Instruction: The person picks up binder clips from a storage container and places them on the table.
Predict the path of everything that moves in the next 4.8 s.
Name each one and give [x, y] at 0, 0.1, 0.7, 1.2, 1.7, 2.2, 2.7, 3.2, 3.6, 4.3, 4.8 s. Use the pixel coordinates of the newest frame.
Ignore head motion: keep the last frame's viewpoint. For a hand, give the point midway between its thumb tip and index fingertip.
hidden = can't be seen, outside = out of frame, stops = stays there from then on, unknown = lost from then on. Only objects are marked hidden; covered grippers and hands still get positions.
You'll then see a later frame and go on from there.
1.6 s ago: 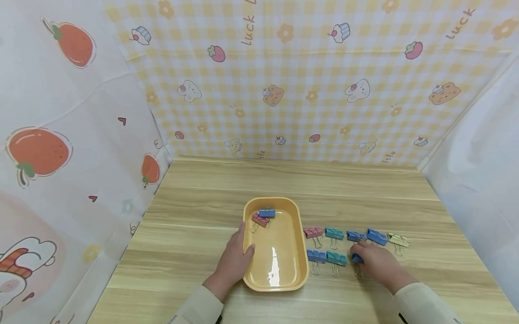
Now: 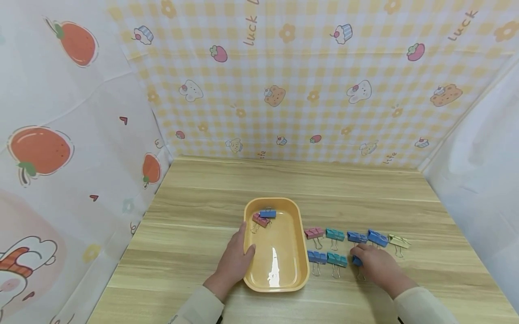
right hand: [354, 263] [354, 263] [349, 257] [344, 255] [339, 248] [330, 242] [321, 238] [313, 235] [304, 233] [290, 230] [281, 226]

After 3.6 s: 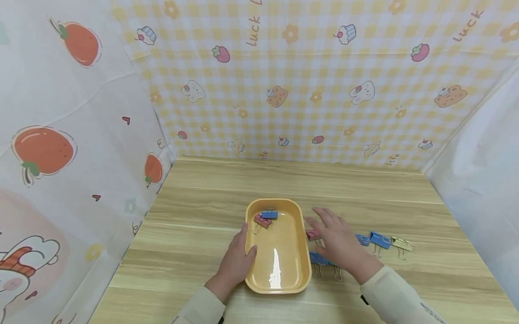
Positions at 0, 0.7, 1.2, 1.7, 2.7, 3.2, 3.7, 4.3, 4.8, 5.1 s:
right hand: [307, 234] [292, 231] [283, 227] [275, 222] [265, 219] [261, 220] [259, 220] [259, 223] [256, 221] [254, 220]

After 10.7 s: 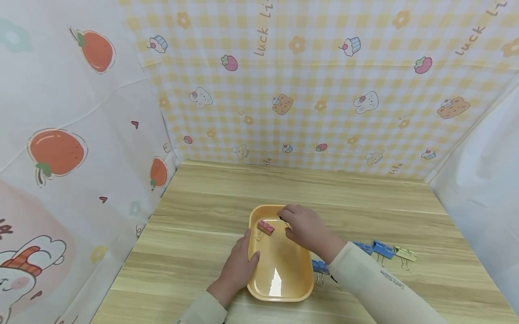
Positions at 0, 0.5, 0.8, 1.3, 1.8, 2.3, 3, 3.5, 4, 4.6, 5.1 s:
blue binder clip: [283, 219] [292, 221] [298, 223] [310, 225] [320, 226] [330, 227] [347, 230] [360, 233] [372, 241] [380, 252] [383, 259]
right hand: [280, 224] [288, 226] [294, 228] [302, 230] [314, 230] [323, 230] [341, 232] [353, 236] [364, 242] [372, 254] [375, 262]

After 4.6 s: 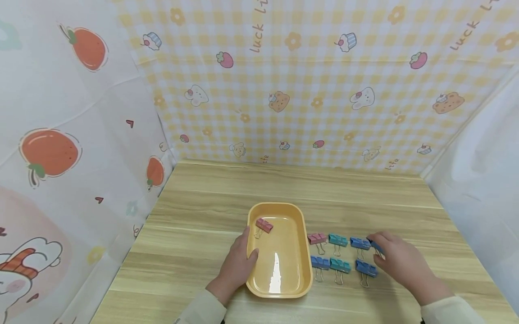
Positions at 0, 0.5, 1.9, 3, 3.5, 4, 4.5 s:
blue binder clip: [377, 248] [380, 254] [382, 261] [377, 263] hidden hidden hidden
right hand: [370, 249] [373, 257] [377, 267] [374, 268] [373, 270] [373, 274] [374, 275]

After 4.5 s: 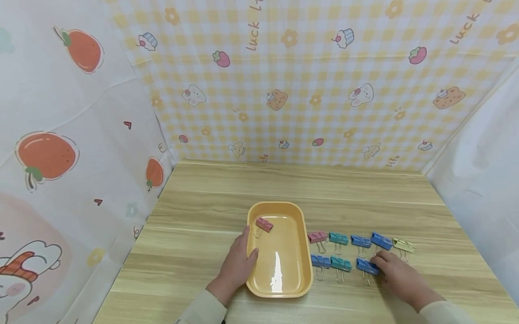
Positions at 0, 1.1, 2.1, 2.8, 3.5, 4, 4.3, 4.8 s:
right hand: [375, 274] [375, 273] [366, 245] [341, 226] [318, 223] [303, 223] [295, 222] [280, 226]

